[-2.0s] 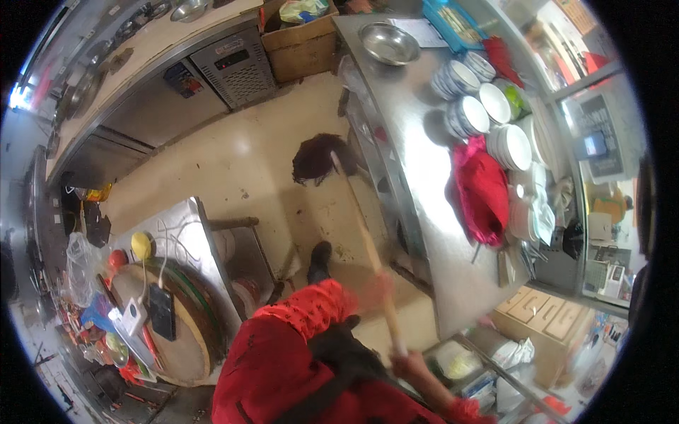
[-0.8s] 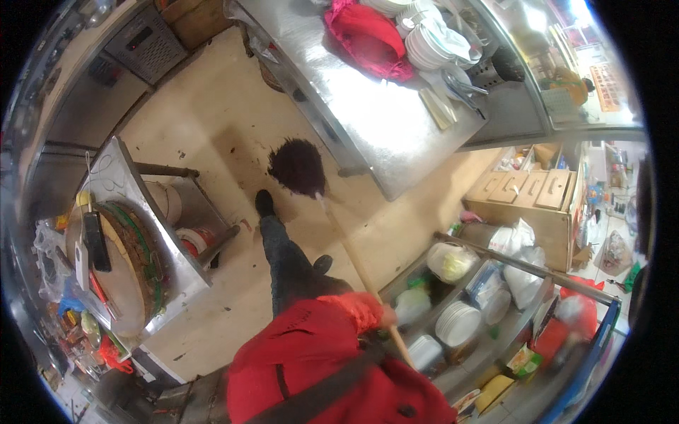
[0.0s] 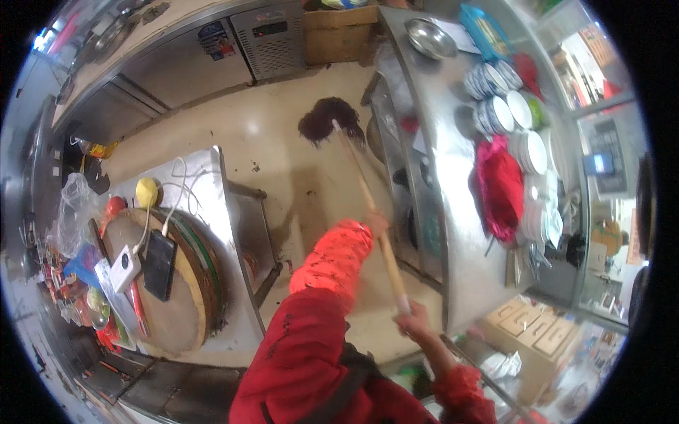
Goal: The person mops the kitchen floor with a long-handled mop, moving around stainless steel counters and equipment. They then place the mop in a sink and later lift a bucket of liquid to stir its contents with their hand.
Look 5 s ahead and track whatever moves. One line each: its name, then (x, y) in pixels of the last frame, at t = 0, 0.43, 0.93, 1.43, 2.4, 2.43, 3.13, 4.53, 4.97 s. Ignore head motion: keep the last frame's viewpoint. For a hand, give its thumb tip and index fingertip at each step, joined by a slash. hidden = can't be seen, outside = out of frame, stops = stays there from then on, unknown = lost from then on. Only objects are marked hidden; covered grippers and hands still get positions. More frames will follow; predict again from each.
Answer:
mop with wooden handle and dark string head: (364, 191) (291, 151) (345, 240) (284, 126) (262, 84) (262, 91) (321, 226) (246, 96) (337, 245)
left hand: (374, 228)/(376, 228) (307, 188)/(312, 183) (380, 287)/(379, 287) (332, 158)/(326, 157) (301, 42)/(299, 44) (297, 43)/(294, 46) (304, 166)/(300, 168) (222, 75)/(217, 79) (315, 199)/(308, 208)
right hand: (395, 320)/(396, 309) (335, 258)/(336, 253) (426, 357)/(427, 352) (370, 195)/(366, 179) outside outside (287, 67)/(276, 84) outside (297, 110)/(287, 127)

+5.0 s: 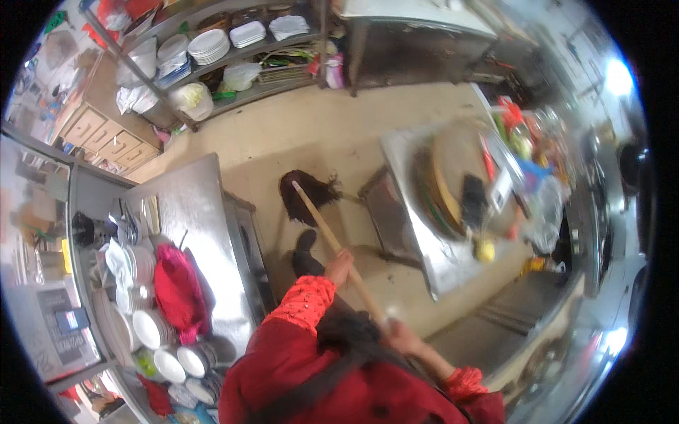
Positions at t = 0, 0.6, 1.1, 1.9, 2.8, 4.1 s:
mop with wooden handle and dark string head: (329, 235) (296, 130) (350, 181) (350, 231) (266, 152) (392, 17)
left hand: (348, 268)/(353, 260) (308, 161)/(312, 152) (361, 223)/(366, 220) (376, 286)/(376, 284) (303, 181)/(302, 174) (389, 66)/(390, 66)
right hand: (382, 339)/(386, 325) (325, 197)/(324, 197) (393, 303)/(381, 300) (418, 348)/(424, 337) (361, 186)/(345, 169) outside

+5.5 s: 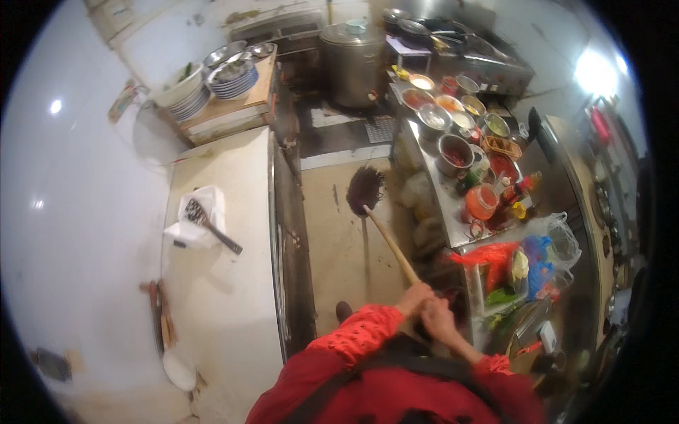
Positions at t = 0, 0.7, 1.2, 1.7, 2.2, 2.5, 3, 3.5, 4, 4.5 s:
mop with wooden handle and dark string head: (393, 247) (386, 185) (351, 119) (331, 93) (345, 99) (339, 87) (348, 106) (371, 174) (381, 177) (392, 155)
left hand: (425, 305)/(427, 300) (423, 240)/(427, 232) (383, 151)/(385, 146) (351, 116)/(353, 111) (364, 125)/(365, 119) (351, 108)/(352, 106) (365, 133)/(369, 130) (387, 228)/(394, 223) (385, 224)/(391, 219) (393, 189)/(401, 185)
right hand: (425, 311)/(432, 301) (428, 229)/(437, 231) (385, 141)/(392, 140) (355, 115)/(358, 113) (361, 99)/(364, 101) (351, 101)/(352, 102) (372, 127)/(372, 128) (398, 233)/(396, 237) (389, 239)/(388, 240) (401, 201)/(402, 202)

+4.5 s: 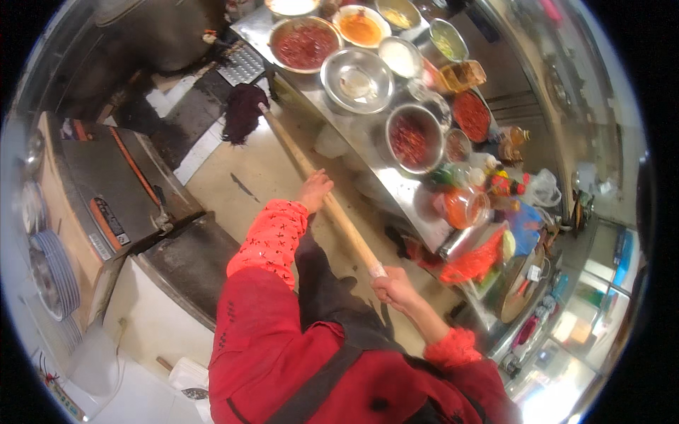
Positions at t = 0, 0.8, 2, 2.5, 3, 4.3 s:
mop with wooden handle and dark string head: (303, 164) (421, 331) (272, 236) (362, 283) (434, 324) (301, 281)
left hand: (325, 197)/(332, 187) (440, 371)/(440, 368) (293, 241)/(295, 235) (391, 296)/(392, 293) (455, 358)/(457, 355) (357, 295)/(357, 291)
right hand: (374, 283)/(375, 281) (473, 413)/(475, 410) (351, 303)/(349, 290) (435, 340)/(438, 339) (484, 399)/(486, 394) (409, 339)/(402, 330)

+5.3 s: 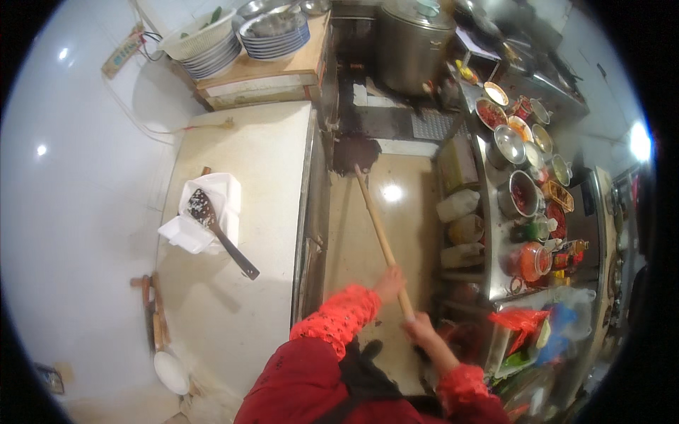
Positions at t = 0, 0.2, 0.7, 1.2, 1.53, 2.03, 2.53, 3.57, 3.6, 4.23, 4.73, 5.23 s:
mop with wooden handle and dark string head: (378, 228) (386, 264) (396, 177) (347, 81) (333, 137) (332, 150) (359, 113) (388, 93) (387, 90) (383, 71) (380, 58) (409, 106)
left hand: (392, 288)/(397, 281) (402, 325)/(405, 320) (439, 209)/(438, 200) (366, 126)/(358, 119) (320, 148)/(314, 150) (314, 170)/(311, 177) (358, 129)/(362, 139) (413, 93)/(419, 103) (413, 90)/(418, 99) (380, 52)/(386, 58) (390, 54)/(395, 60) (448, 105)/(449, 112)
right hand: (402, 323)/(405, 323) (407, 364)/(410, 361) (478, 195)/(476, 188) (355, 77)/(347, 68) outside outside outside outside outside outside outside outside

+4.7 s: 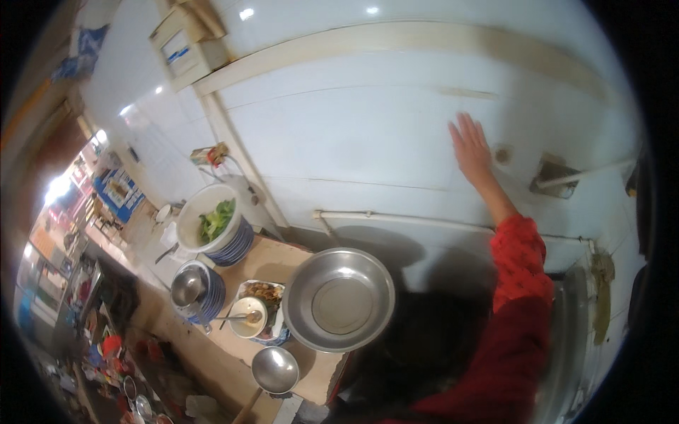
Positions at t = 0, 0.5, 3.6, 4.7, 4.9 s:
mop with wooden handle and dark string head: (246, 408) (213, 398) (159, 348) (153, 362) (161, 361)
left hand: (220, 406)/(220, 407) (182, 408)/(184, 408) (161, 348)/(162, 348) (161, 340)/(160, 341) (162, 337)/(161, 337)
right hand: (460, 143)/(453, 124) (420, 126)/(420, 115) (62, 284)/(58, 285) (111, 316)/(108, 314) (114, 306)/(111, 310)

